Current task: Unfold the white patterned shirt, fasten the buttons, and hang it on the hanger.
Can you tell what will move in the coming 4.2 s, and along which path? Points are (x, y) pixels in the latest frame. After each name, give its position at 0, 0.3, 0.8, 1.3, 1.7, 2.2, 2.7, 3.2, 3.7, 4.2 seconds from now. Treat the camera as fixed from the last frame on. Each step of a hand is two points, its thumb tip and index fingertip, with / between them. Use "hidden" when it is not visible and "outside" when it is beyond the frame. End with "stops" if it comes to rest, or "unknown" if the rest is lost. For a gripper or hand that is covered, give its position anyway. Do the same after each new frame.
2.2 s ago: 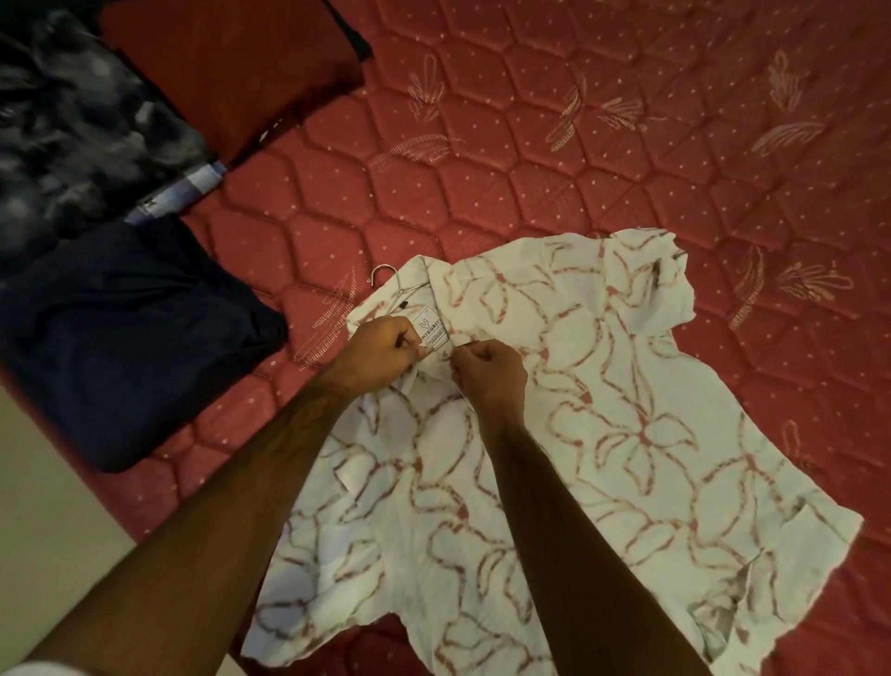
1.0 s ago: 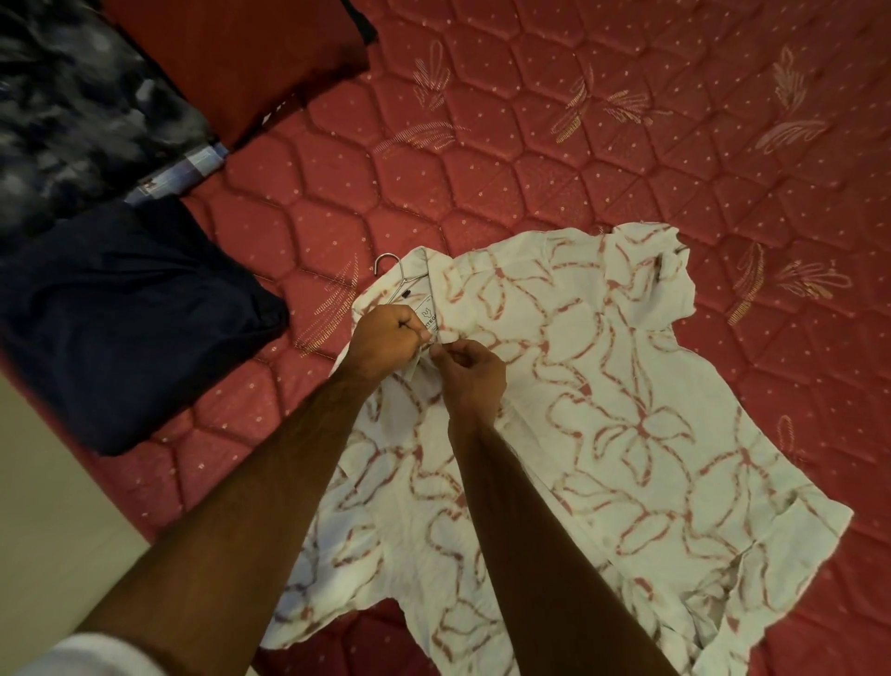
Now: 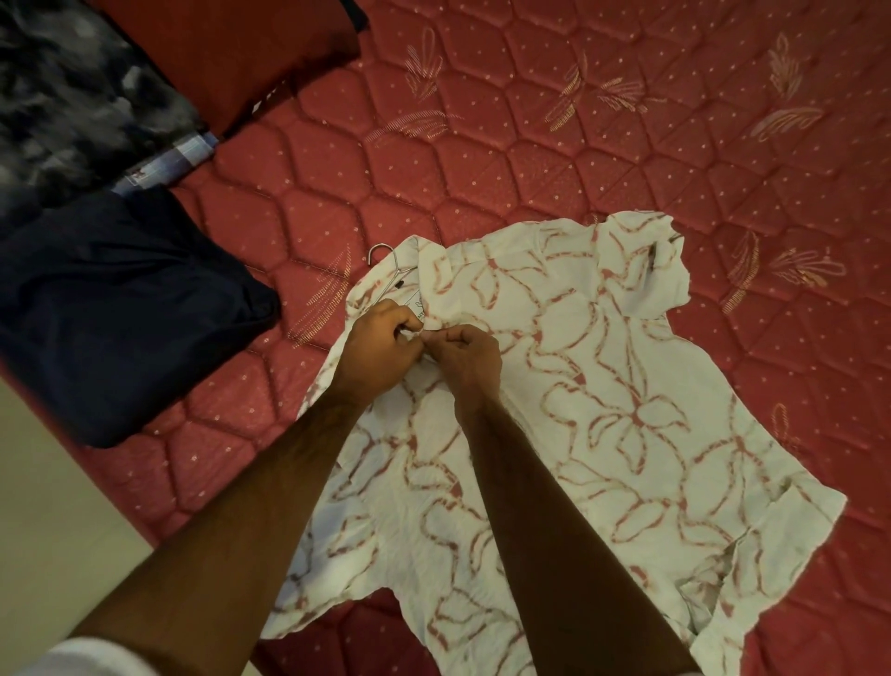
white patterned shirt on a hanger: (550, 438) (550, 439) (550, 438) (550, 439) (550, 439) (550, 438) (549, 438) (553, 436) (511, 451) (521, 499)
left hand: (420, 337)/(417, 331) (423, 335)/(419, 333) (424, 333)/(417, 329) (413, 328)/(419, 338) (415, 331)/(408, 340) (412, 325)/(399, 338) (413, 327)/(402, 339) (420, 334)/(413, 316) (378, 302)/(357, 296) (387, 294)/(388, 298)
right hand: (426, 335)/(431, 342) (422, 336)/(427, 341) (429, 342)/(434, 342) (430, 336)/(434, 322) (428, 346)/(427, 328) (426, 339)/(431, 334) (441, 342)/(443, 341) (438, 334)/(451, 337) (447, 283)/(443, 244) (451, 261)/(442, 205)

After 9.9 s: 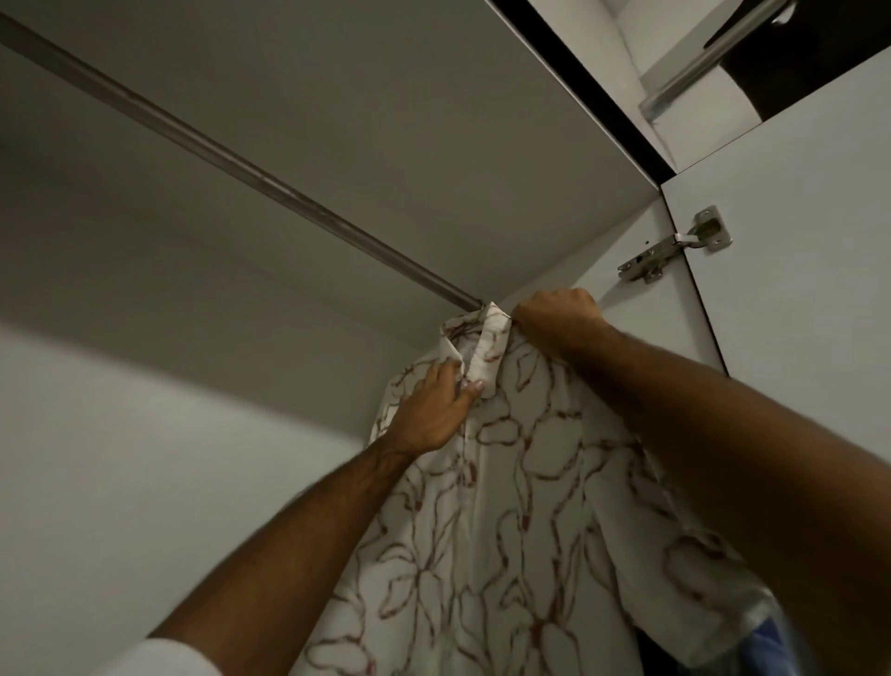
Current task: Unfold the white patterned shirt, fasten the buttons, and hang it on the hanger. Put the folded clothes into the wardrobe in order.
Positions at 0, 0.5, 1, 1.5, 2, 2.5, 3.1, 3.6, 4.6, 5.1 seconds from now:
white patterned shirt on a hanger: (487, 523) (518, 544) (464, 630) outside stops
left hand: (483, 376)/(464, 365) (530, 411)/(474, 364) outside/(573, 601) unknown
right hand: (525, 318)/(528, 318) (562, 371)/(584, 320) (670, 625)/(668, 499) unknown

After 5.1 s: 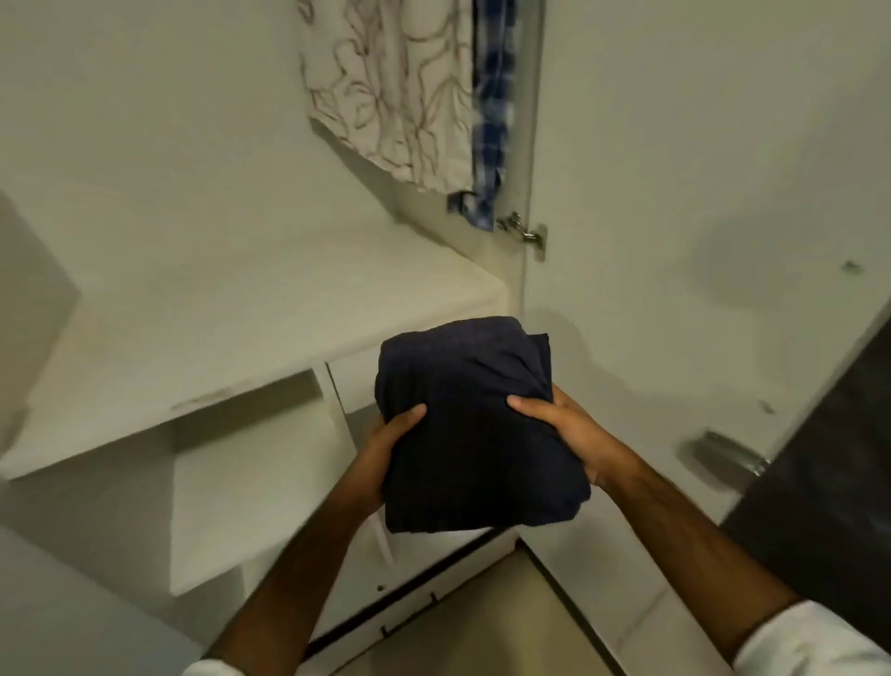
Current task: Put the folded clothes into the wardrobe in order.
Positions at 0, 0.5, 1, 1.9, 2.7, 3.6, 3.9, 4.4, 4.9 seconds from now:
folded navy garment: (473, 425) (392, 254) (356, 248) (372, 223) (376, 217) stops
left hand: (431, 400)/(422, 395) (348, 245)/(323, 239) (342, 236)/(324, 220) (367, 225)/(355, 215) (444, 381)/(418, 345) outside outside outside outside
right hand: (504, 394)/(499, 368) (405, 237)/(398, 221) (360, 243)/(370, 231) (381, 224)/(395, 235) (448, 382)/(462, 331) outside unknown

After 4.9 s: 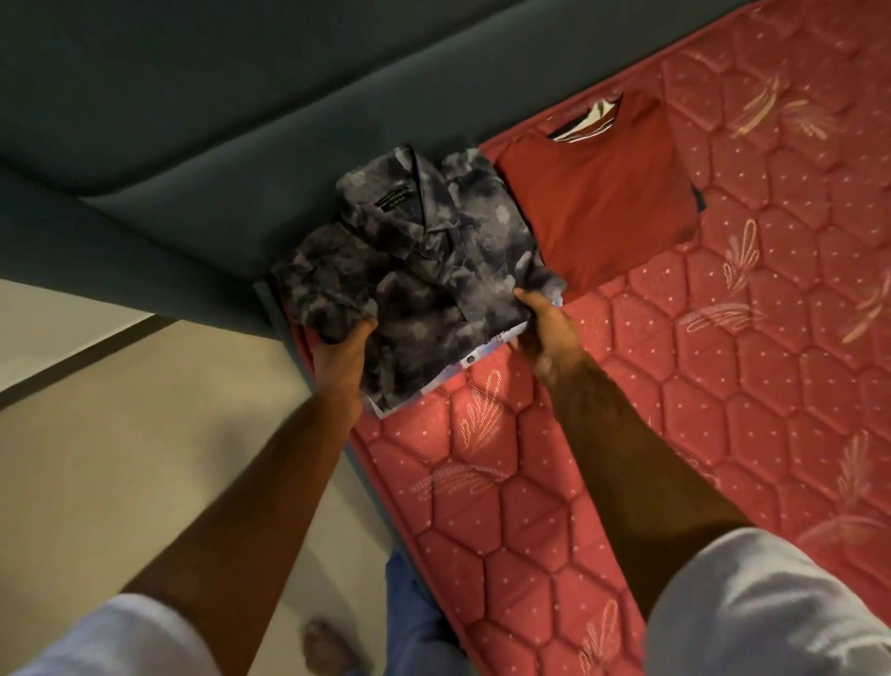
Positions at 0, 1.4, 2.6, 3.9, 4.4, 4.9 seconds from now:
folded shirt stack with gray mottled shirt on top: (418, 276) outside hidden hidden hidden hidden
left hand: (380, 316)/(343, 308) outside unknown
right hand: (505, 292)/(503, 301) outside unknown

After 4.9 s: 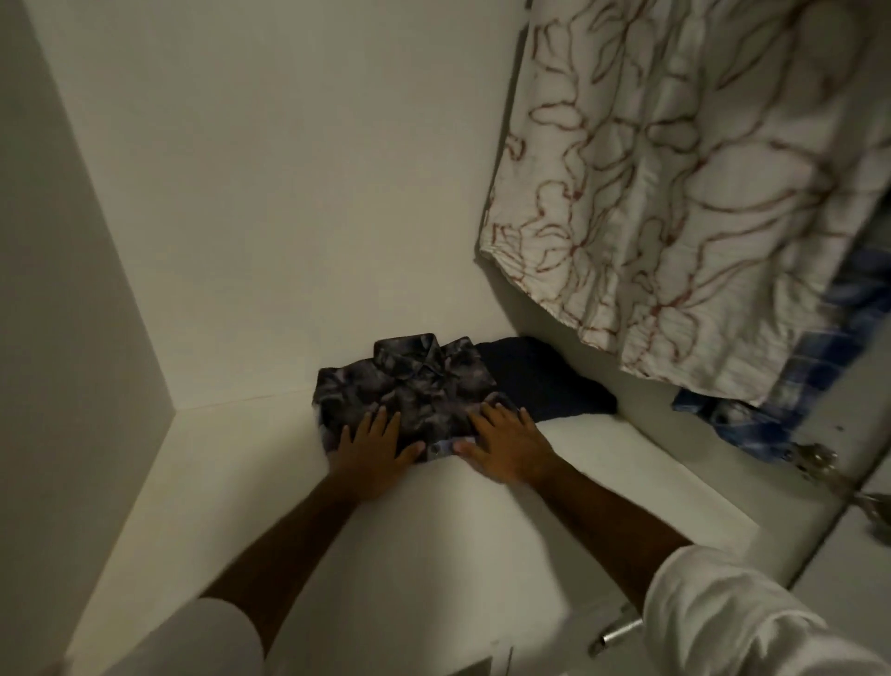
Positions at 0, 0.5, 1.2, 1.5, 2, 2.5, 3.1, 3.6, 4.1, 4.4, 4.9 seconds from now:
left hand: (421, 444)/(397, 410) outside unknown
right hand: (456, 439)/(471, 406) outside unknown

